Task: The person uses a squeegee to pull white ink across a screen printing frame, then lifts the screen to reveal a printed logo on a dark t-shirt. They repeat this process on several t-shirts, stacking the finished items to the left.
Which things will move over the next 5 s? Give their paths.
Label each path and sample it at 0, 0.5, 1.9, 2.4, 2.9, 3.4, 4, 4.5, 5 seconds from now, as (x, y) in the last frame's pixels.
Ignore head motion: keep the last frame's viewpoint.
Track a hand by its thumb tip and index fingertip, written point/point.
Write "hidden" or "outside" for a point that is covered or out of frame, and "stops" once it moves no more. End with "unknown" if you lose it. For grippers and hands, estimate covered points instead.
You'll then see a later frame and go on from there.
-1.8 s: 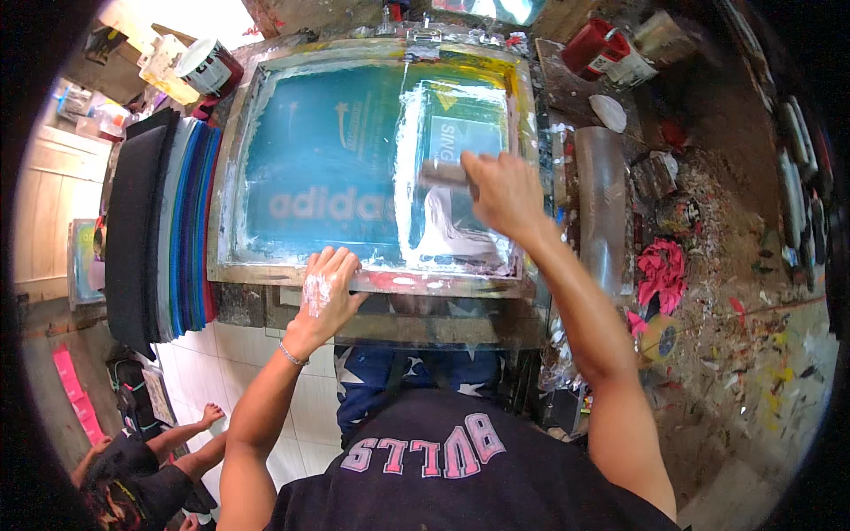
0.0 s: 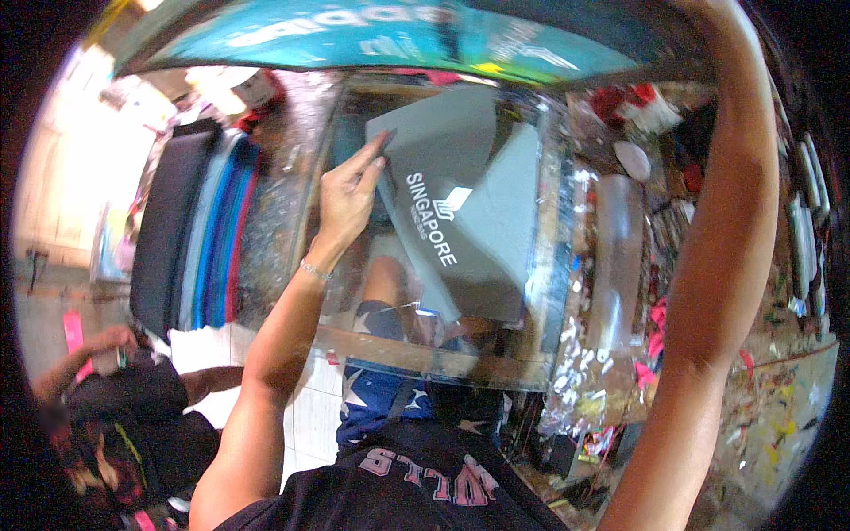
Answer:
wooden screen printing frame with teal mesh: (398, 37) (389, 31) hidden hidden (443, 84) (403, 205) (405, 201) stops
wooden squeegee: hidden hidden hidden hidden hidden (471, 237) (481, 210) (486, 135) (483, 181)
gray fabric sheet: (438, 206) (187, 255) hidden hidden hidden hidden hidden hidden hidden
left hand: (377, 161)/(375, 132) (113, 259)/(104, 250) (430, 286)/(438, 219) (427, 286)/(435, 217) (338, 140)/(273, 42) (378, 316)/(375, 290) (377, 322)/(377, 294) stops

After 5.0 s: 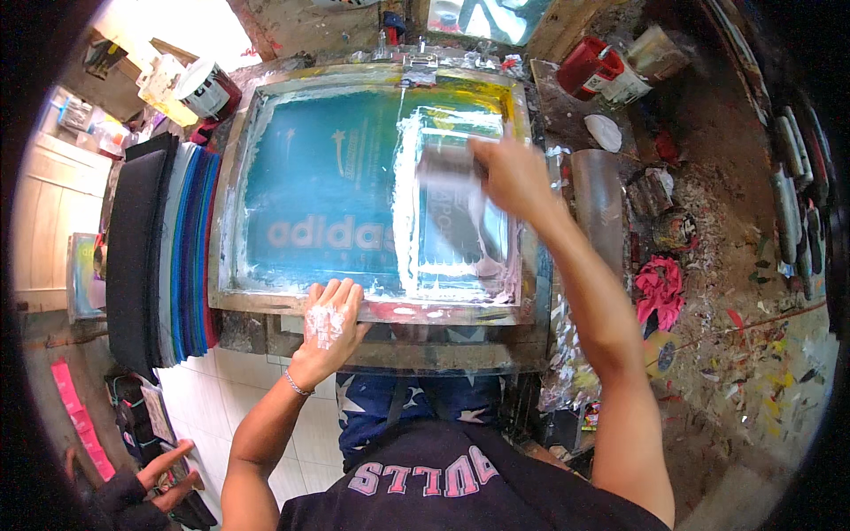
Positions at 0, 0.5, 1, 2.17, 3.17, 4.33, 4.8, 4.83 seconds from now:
wooden screen printing frame with teal mesh: (376, 190) (379, 192) (371, 197) (377, 16) (391, 31) hidden hidden hidden
wooden squeegee: (454, 166) (450, 218) (459, 262) hidden hidden hidden hidden hidden
gray fabric sheet: hidden hidden hidden (449, 203) (150, 306) stops
left hand: (361, 326)/(358, 301) (360, 324)/(357, 300) (362, 310)/(345, 283) (394, 155)/(398, 130) (391, 270)/(382, 204) (409, 282)/(411, 210) stops
right hand: (484, 164)/(478, 162) (479, 218)/(476, 210) (475, 269)/(487, 249) unknown

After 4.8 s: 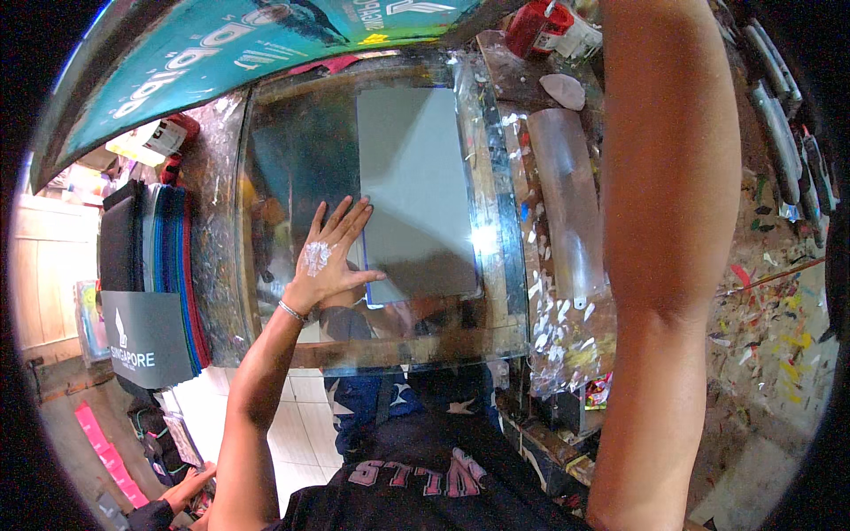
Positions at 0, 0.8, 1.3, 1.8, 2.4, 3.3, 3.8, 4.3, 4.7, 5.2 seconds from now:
wooden screen printing frame with teal mesh: hidden (263, 125) (321, 200) (326, 196) (331, 194) (325, 193) (329, 196) (331, 191) (336, 195) (329, 197)
wooden squeegee: hidden (339, 12) (407, 219) (411, 251) (392, 92) (387, 77) (387, 236) (393, 99) (408, 120) (413, 248)
left hand: (381, 277)/(366, 206) (223, 212)/(142, 150) (333, 317)/(322, 297) (332, 323)/(322, 303) (330, 332)/(321, 307) (332, 332)/(322, 308) (333, 331)/(322, 307) (332, 329)/(320, 308) (331, 330)/(320, 308) (333, 320)/(321, 299)

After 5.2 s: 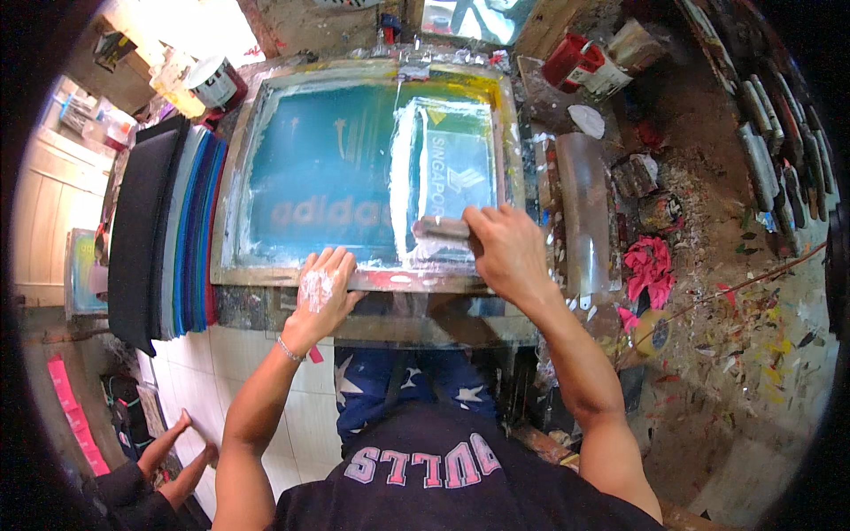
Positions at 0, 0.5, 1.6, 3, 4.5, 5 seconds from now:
wooden screen printing frame with teal mesh: (375, 175) (370, 175) (371, 172) (377, 5) hidden hidden
gray fabric sheet: hidden hidden hidden (446, 184) (184, 273) (184, 273)
left hand: (355, 294)/(350, 270) (357, 296)/(351, 273) (358, 289)/(349, 265) (402, 139)/(409, 122) (408, 265)/(405, 198) (408, 258)/(406, 192)
right hand: (477, 234)/(472, 227) (477, 218)/(473, 212) (461, 233)/(462, 218) outside unknown

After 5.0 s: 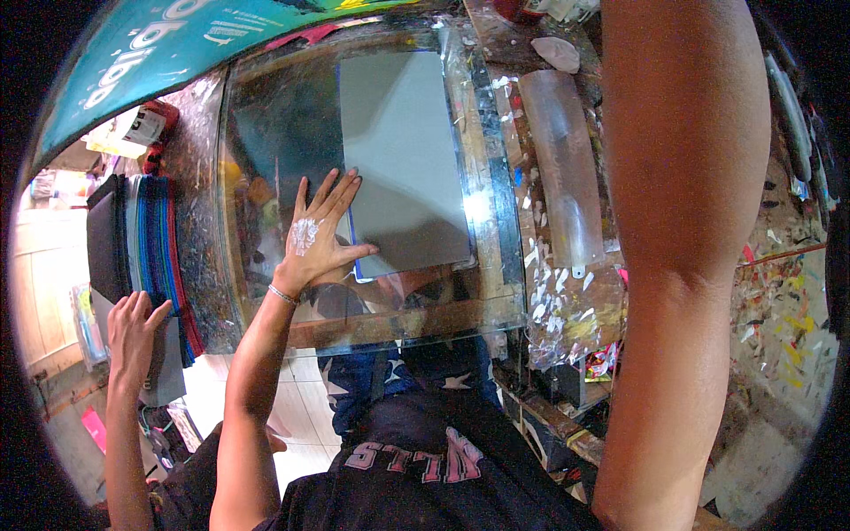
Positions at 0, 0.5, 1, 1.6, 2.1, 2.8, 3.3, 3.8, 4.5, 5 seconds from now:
wooden screen printing frame with teal mesh: hidden (273, 170) (308, 171) (311, 167) (314, 170) (221, 62) hidden hidden (211, 30) (217, 29)
wooden squeegee: hidden (366, 200) (390, 237) (374, 53) (398, 230) hidden hidden hidden hidden hidden
gray fabric sheet: (404, 166) (404, 166) (404, 166) (404, 166) (404, 166) (404, 166) (403, 163) (349, 174) (138, 323) (140, 341)
left hand: (371, 248)/(353, 178) (269, 289)/(252, 245) (327, 300)/(315, 275) (326, 306)/(313, 285) (325, 297)/(312, 276) (132, 148)/(135, 118) (353, 95)/(347, 71) (286, 155)/(275, 127) (99, 319)/(85, 323) (379, 248)/(365, 175)

